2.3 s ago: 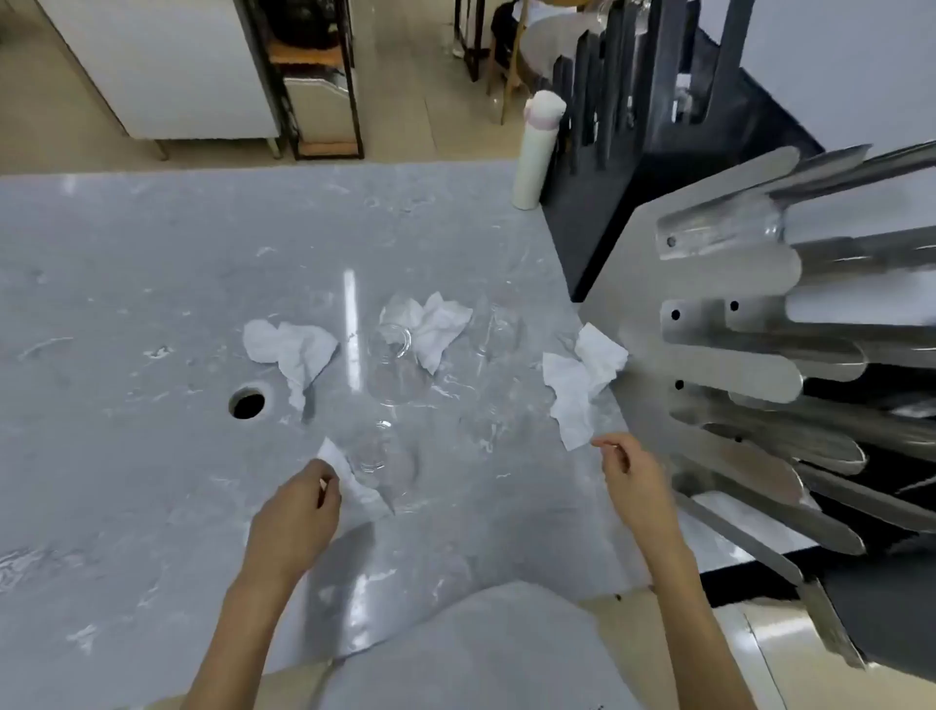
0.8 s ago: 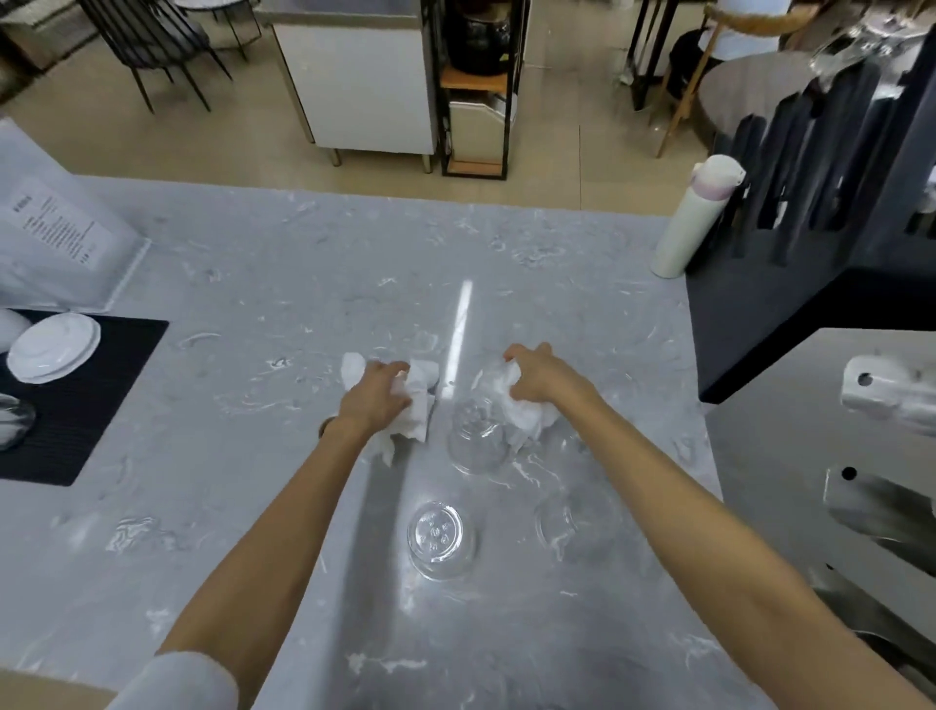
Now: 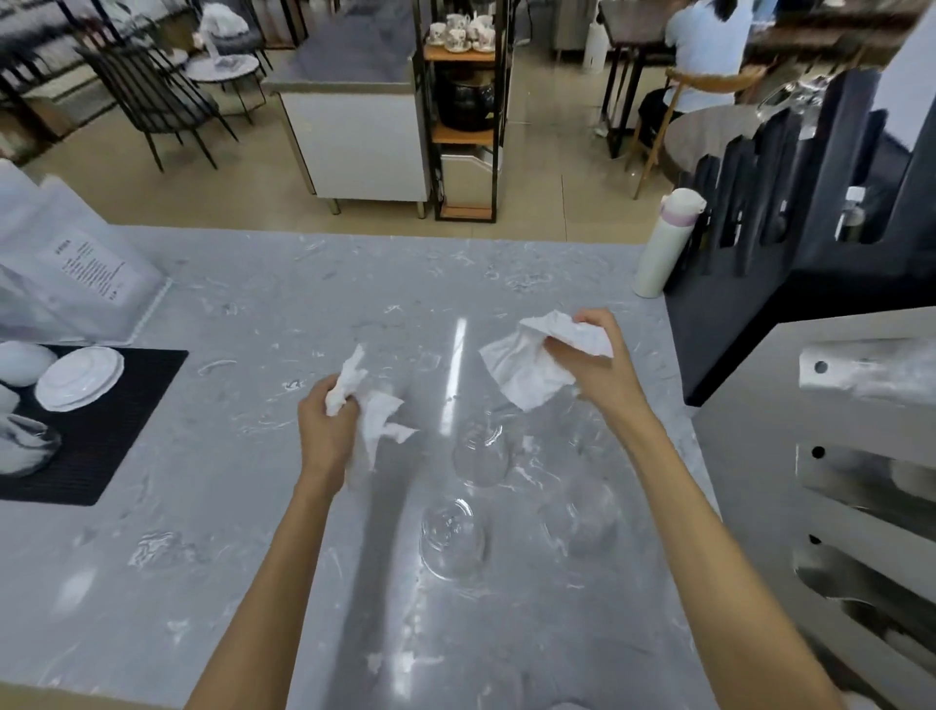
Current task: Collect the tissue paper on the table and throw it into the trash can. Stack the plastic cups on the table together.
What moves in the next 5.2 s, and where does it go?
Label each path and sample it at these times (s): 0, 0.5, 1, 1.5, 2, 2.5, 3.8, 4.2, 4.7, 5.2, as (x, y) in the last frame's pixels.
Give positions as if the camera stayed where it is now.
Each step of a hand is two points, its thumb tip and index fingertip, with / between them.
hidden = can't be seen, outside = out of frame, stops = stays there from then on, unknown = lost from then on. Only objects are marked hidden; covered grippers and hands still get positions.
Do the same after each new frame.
crumpled white tissue: (379, 420) (373, 653) outside hidden hidden hidden hidden hidden hidden hidden
crumpled white tissue: (573, 340) (621, 589) outside hidden hidden hidden hidden hidden hidden hidden
crumpled white tissue: (347, 381) (381, 586) outside hidden hidden hidden hidden hidden hidden hidden
crumpled white tissue: (521, 369) (581, 621) outside hidden hidden hidden hidden hidden hidden hidden
left hand: (349, 409)/(358, 381) (372, 563)/(389, 576) (503, 681)/outside outside unknown
right hand: (548, 337)/(568, 327) (577, 579)/(565, 564) outside outside unknown

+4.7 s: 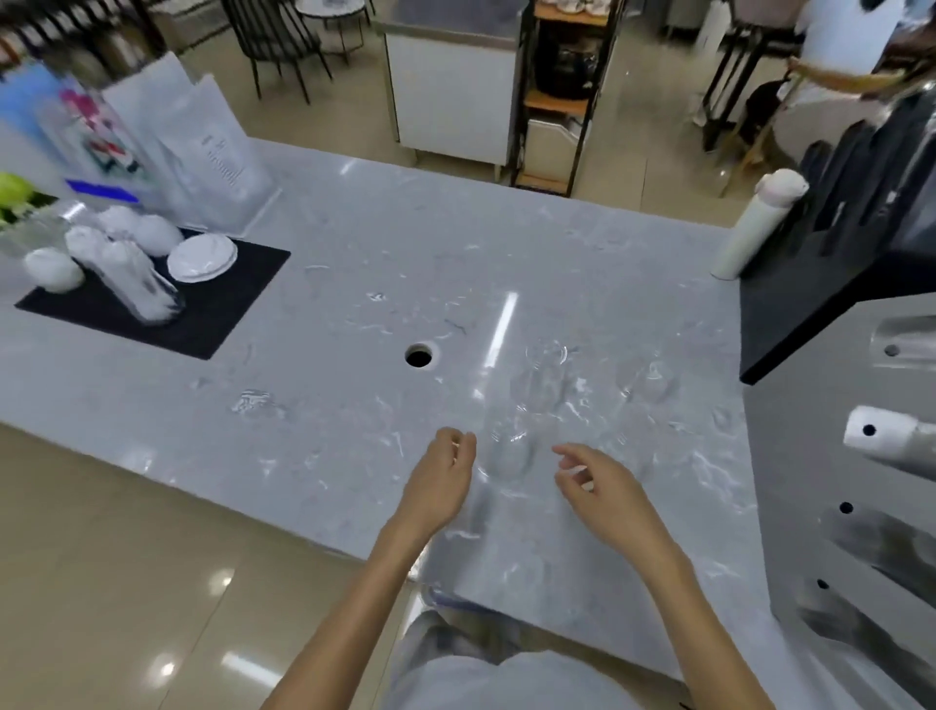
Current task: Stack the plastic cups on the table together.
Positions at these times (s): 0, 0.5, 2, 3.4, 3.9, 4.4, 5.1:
clear plastic cup: (506, 447) (499, 436) (435, 416) (588, 440) (577, 454) (593, 436) (564, 423)
clear plastic cup: (541, 384) (541, 384) (460, 422) (583, 442) (570, 455) (588, 439) (560, 424)
clear plastic cup: (624, 444) (624, 444) (624, 444) (616, 423) (594, 435) (607, 429) (569, 413)
left hand: (469, 431)/(472, 450) (475, 404)/(482, 420) (422, 428)/(409, 372) (610, 458)/(593, 386) (609, 479)/(578, 407) (627, 462)/(581, 397) (583, 453)/(549, 389)
right hand: (559, 473)/(552, 447) (483, 443)/(506, 402) (407, 413)/(457, 378) (615, 442)/(626, 379) (592, 440)/(610, 392) (676, 345)/(680, 296) (632, 366)/(654, 326)

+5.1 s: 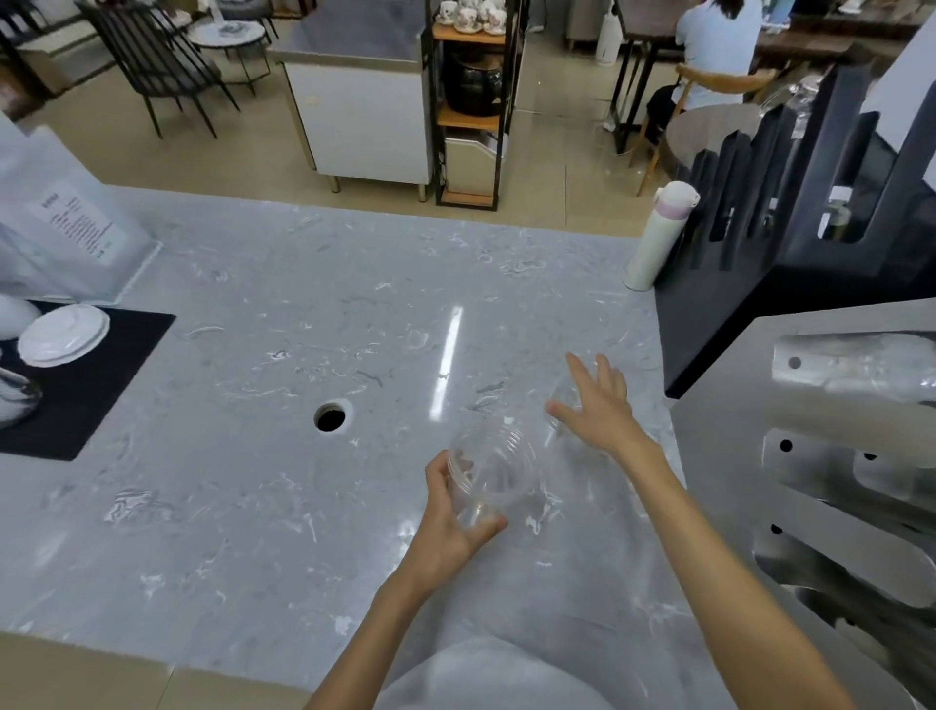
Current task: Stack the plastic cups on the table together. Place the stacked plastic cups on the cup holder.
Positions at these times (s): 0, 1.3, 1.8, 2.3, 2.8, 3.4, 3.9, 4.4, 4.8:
clear plastic cup: (490, 476) hidden hidden (564, 451) (767, 577) outside outside (881, 378) (864, 374)
clear plastic cup: (573, 425) (604, 442) (526, 466) hidden hidden hidden hidden hidden hidden
right hand: (551, 405)/(569, 358) (475, 485)/(490, 453) (502, 476)/(519, 396) (619, 458)/(670, 382) (718, 598)/(833, 595) outside outside (883, 418)/outside (878, 416)/(930, 335)

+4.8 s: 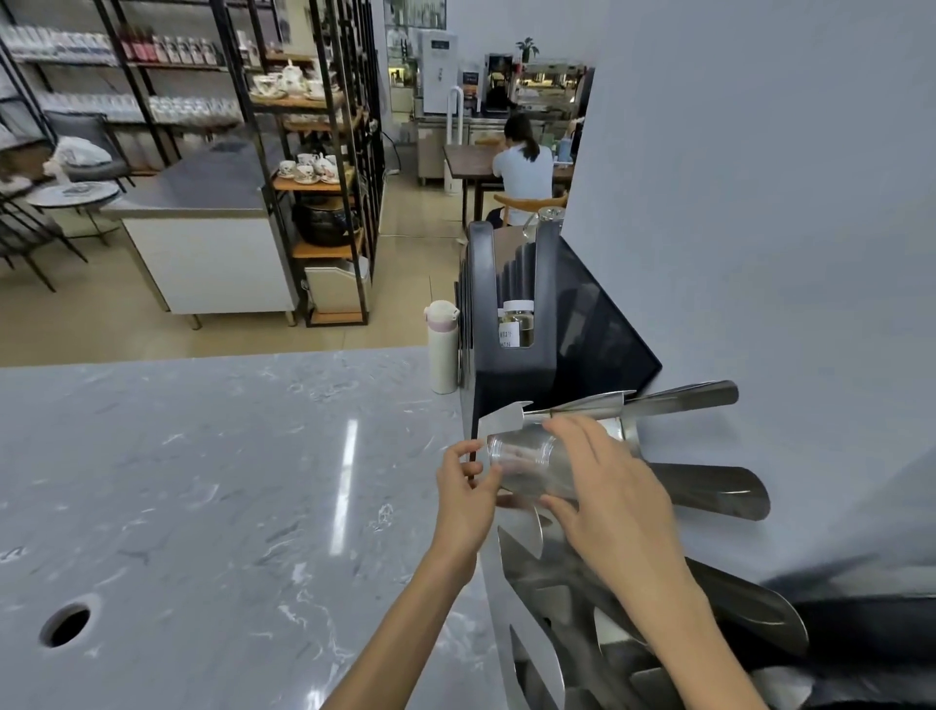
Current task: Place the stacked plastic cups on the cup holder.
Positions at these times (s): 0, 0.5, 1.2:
right hand: (532, 503)/(544, 424) (556, 490)/(530, 414) (540, 495)/(551, 413)

